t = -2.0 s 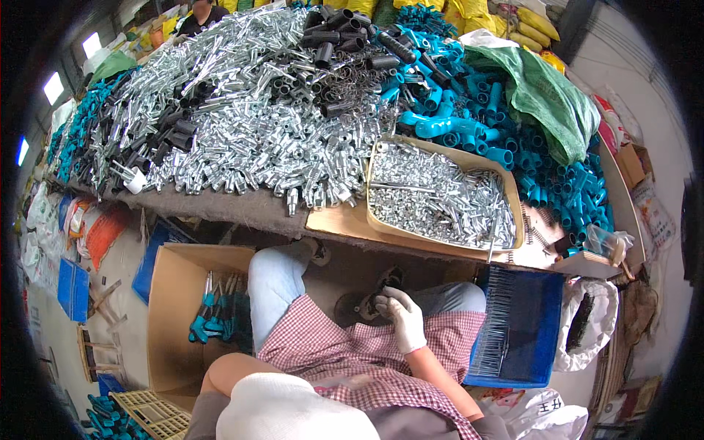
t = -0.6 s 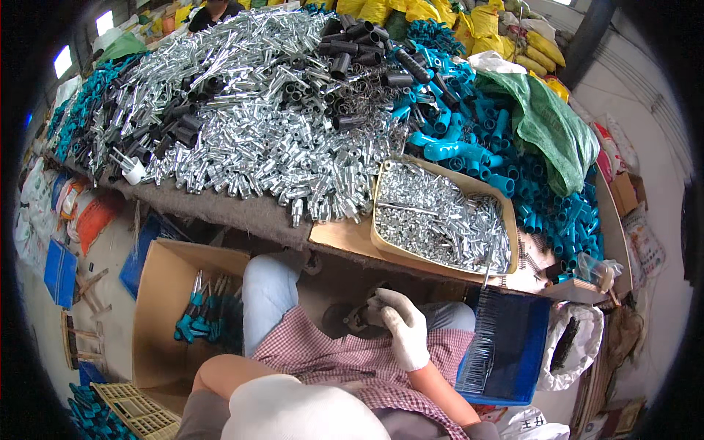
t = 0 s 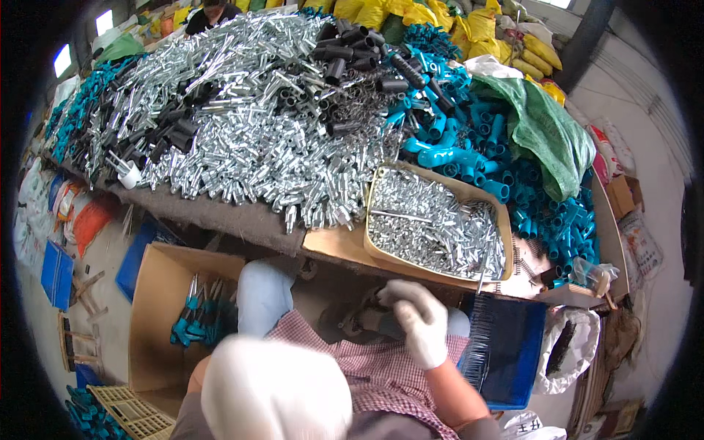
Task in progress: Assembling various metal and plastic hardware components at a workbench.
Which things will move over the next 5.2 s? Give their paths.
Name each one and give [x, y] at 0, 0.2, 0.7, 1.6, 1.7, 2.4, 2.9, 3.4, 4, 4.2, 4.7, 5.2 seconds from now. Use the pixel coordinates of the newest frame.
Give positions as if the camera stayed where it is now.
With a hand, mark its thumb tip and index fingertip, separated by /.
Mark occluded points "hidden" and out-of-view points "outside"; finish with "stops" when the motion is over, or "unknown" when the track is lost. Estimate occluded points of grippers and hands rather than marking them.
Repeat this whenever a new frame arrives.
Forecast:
silver metal valve tube: hidden hidden hidden hidden [423, 125] [340, 326] [361, 337] [338, 332] [339, 329] [336, 332] [317, 301] [364, 336]
left hand: outside [314, 341]/[330, 332] [327, 310]/[341, 300] [298, 314]/[313, 305] [302, 315]/[318, 307] [312, 309]/[323, 308] [364, 353]/[375, 301] [350, 349]/[352, 315] [350, 339]/[329, 286] [345, 336]/[319, 281] [289, 287]/[285, 253] [345, 345]/[349, 318]
right hand: [397, 302]/[388, 284] [436, 160]/[430, 150] [416, 101]/[416, 103] [416, 129]/[420, 125] [429, 136]/[435, 131] [364, 343]/[370, 320] [365, 349]/[367, 327] [474, 157]/[474, 137] [461, 173]/[465, 158] [449, 187]/[459, 170] [433, 286]/[430, 263] [393, 346]/[388, 322]

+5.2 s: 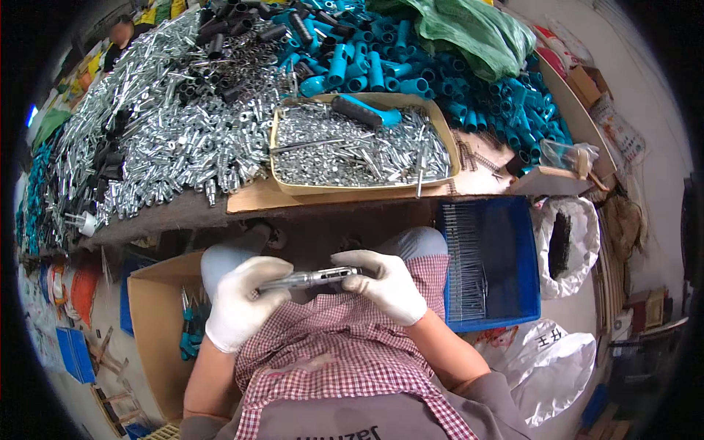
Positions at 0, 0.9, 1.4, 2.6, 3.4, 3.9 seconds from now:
silver metal valve tube: [308, 278] [330, 300] [328, 296] [270, 283] [271, 305] [291, 309]
thin metal rod: hidden hidden [460, 227] [312, 296] [341, 272] [333, 288]
left hand: [289, 293]/[286, 264] [330, 311]/[328, 291] [325, 310]/[327, 285] [271, 300]/[268, 274] [277, 322]/[271, 295] [292, 325]/[289, 295]
right hand: [340, 281]/[336, 258] [457, 235]/[455, 231] [459, 237]/[463, 234] [318, 303]/[315, 293] [362, 270]/[361, 263] [327, 297]/[326, 287]

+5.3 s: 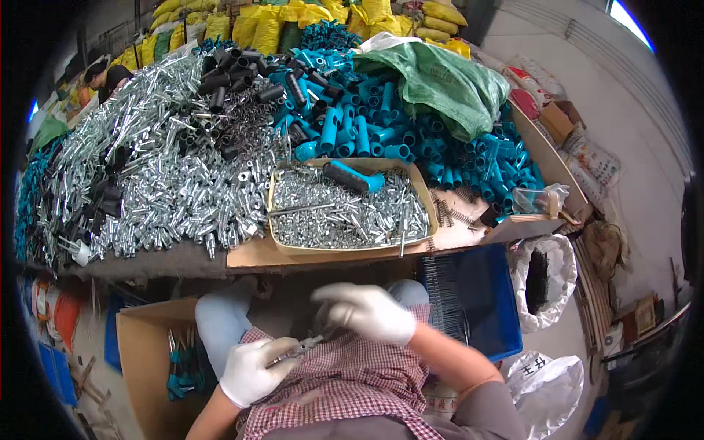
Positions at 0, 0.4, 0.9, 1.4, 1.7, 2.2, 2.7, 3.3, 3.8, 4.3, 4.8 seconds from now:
silver metal valve tube: [295, 350] [291, 344] [295, 349] [289, 358] [292, 366] hidden hidden hidden hidden hidden hidden
teal slotted plastic barrel: hidden hidden [427, 184] [342, 340] [335, 350] [313, 361] [311, 357] [314, 350] [307, 342] [296, 347] [282, 352]
left hand: [298, 364]/[295, 347] [296, 356]/[288, 338] [297, 364]/[293, 343] [288, 371]/[286, 348] [292, 379]/[291, 357] [304, 383]/[302, 353] [308, 378]/[303, 348] [312, 365]/[307, 339] [301, 366]/[294, 338] [290, 368]/[284, 341] [285, 366]/[275, 342]
right hand: [336, 303]/[321, 291] [401, 144]/[408, 132] [418, 195]/[423, 186] [360, 348]/[337, 326] [354, 358]/[333, 336] [322, 360]/[309, 342] [319, 362]/[305, 333] [312, 340]/[299, 322] [345, 207]/[350, 206] [337, 205]/[340, 201] [300, 336]/[296, 330]

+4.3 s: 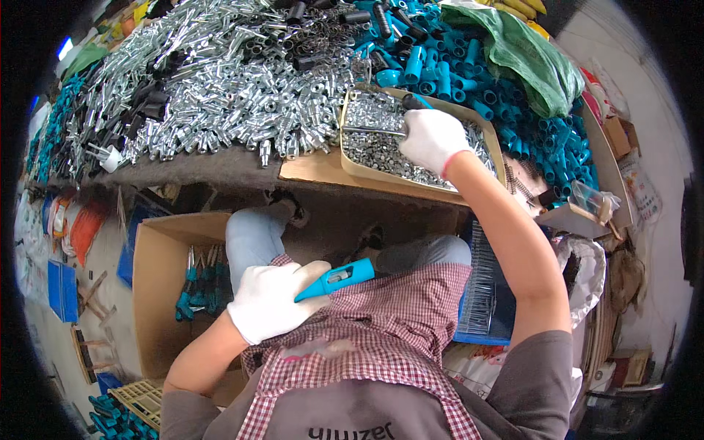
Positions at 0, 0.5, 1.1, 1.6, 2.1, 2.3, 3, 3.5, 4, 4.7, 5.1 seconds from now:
teal slotted plastic barrel: [338, 278] [319, 282] [314, 289] [327, 291] [350, 269] [340, 265] [323, 268] [337, 258] [334, 246] [314, 220] [304, 213]
left hand: [325, 301]/[326, 270] [319, 298]/[314, 269] [321, 301]/[319, 273] [327, 308]/[329, 280] [337, 292]/[337, 259] [325, 288]/[324, 252] [333, 283]/[327, 224] [323, 281]/[324, 249] [325, 272]/[319, 242] [302, 251]/[309, 223] [296, 236]/[305, 217]
right hand: [410, 138]/[412, 136] [345, 267]/[342, 260] [336, 283]/[336, 277] [342, 298]/[344, 279] [383, 150]/[389, 147] [385, 155]/[383, 148] [351, 273]/[339, 250] [370, 152]/[378, 150] [381, 150]/[387, 147] [322, 231]/[322, 222] [313, 210]/[309, 191]

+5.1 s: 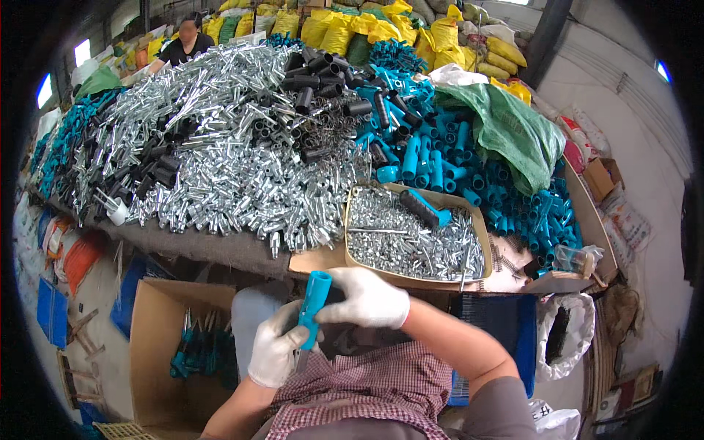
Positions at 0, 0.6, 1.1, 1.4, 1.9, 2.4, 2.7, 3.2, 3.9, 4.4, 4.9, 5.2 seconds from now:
teal pistol handle with black grip: [425, 209] [425, 209] [425, 209] [425, 209] [425, 209] [425, 209] [425, 209] [425, 209] [425, 188] [428, 292] [389, 356] [399, 338]
teal slotted plastic barrel: [313, 306] [312, 311] [330, 324] [340, 358] [334, 361] [363, 353] [363, 349] [358, 348] [342, 345] [351, 352] [332, 368] [323, 386]
black grip sleeve: hidden hidden [377, 298] [376, 331] [351, 358] [361, 355] [361, 351] [367, 346] [342, 345] [354, 351] [337, 367] [335, 384]
left hand: [308, 327]/[313, 307] [305, 336]/[313, 320] [320, 345]/[327, 327] [329, 374]/[336, 354] [357, 375]/[344, 345] [363, 373]/[361, 340] [369, 371]/[359, 338] [368, 368]/[359, 329] [359, 371]/[341, 328] [359, 374]/[351, 335] [337, 388]/[338, 356] [325, 390]/[318, 393]
right hand: [323, 305]/[317, 286] [409, 139]/[410, 141] [404, 285]/[391, 272] [402, 313]/[382, 306] [374, 371]/[361, 329] [473, 283]/[482, 271] [499, 281]/[499, 273] [396, 335]/[395, 329] [425, 201]/[432, 185] [463, 281]/[425, 276] [388, 372]/[373, 348] [387, 382]/[367, 380]

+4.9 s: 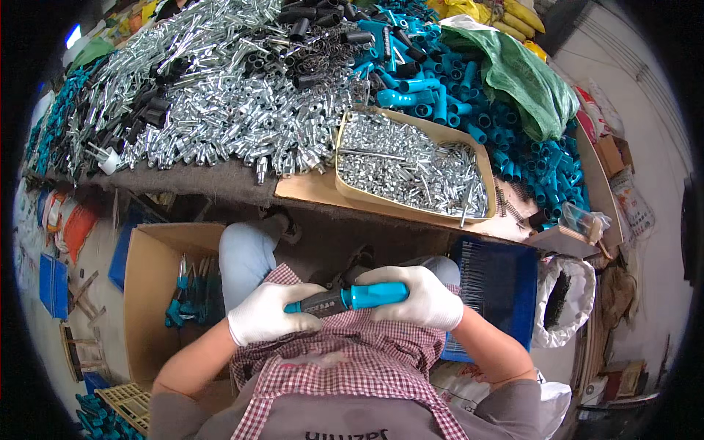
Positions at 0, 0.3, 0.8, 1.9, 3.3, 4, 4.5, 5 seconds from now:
silver metal valve tube: hidden hidden hidden hidden [236, 265] [321, 243] [300, 266] [311, 284]
teal pistol handle with black grip: [380, 294] [390, 272] [390, 314] [361, 298] [363, 316] [377, 299] [387, 286] hidden
teal slotted plastic barrel: [317, 304] [305, 324] hidden hidden hidden [337, 264] [329, 282] [338, 288]
black grip sleeve: [322, 304] [318, 322] [325, 300] [295, 309] [318, 293] hidden hidden hidden
silver metal nozzle fitting: hidden hidden hidden hidden hidden [269, 206] [272, 259] hidden
left hand: [321, 327]/[324, 291] [305, 327]/[302, 333] [303, 323]/[311, 285] [305, 314]/[301, 294] [296, 286]/[300, 279] [260, 203]/[266, 201] [268, 247]/[268, 249] [283, 284]/[288, 274]
right hand: [376, 311]/[361, 282] [375, 323]/[352, 318] [367, 307]/[353, 298] [393, 255]/[380, 240] [324, 284]/[320, 273] [326, 279]/[325, 241] [322, 294]/[313, 257] [325, 302]/[317, 278]

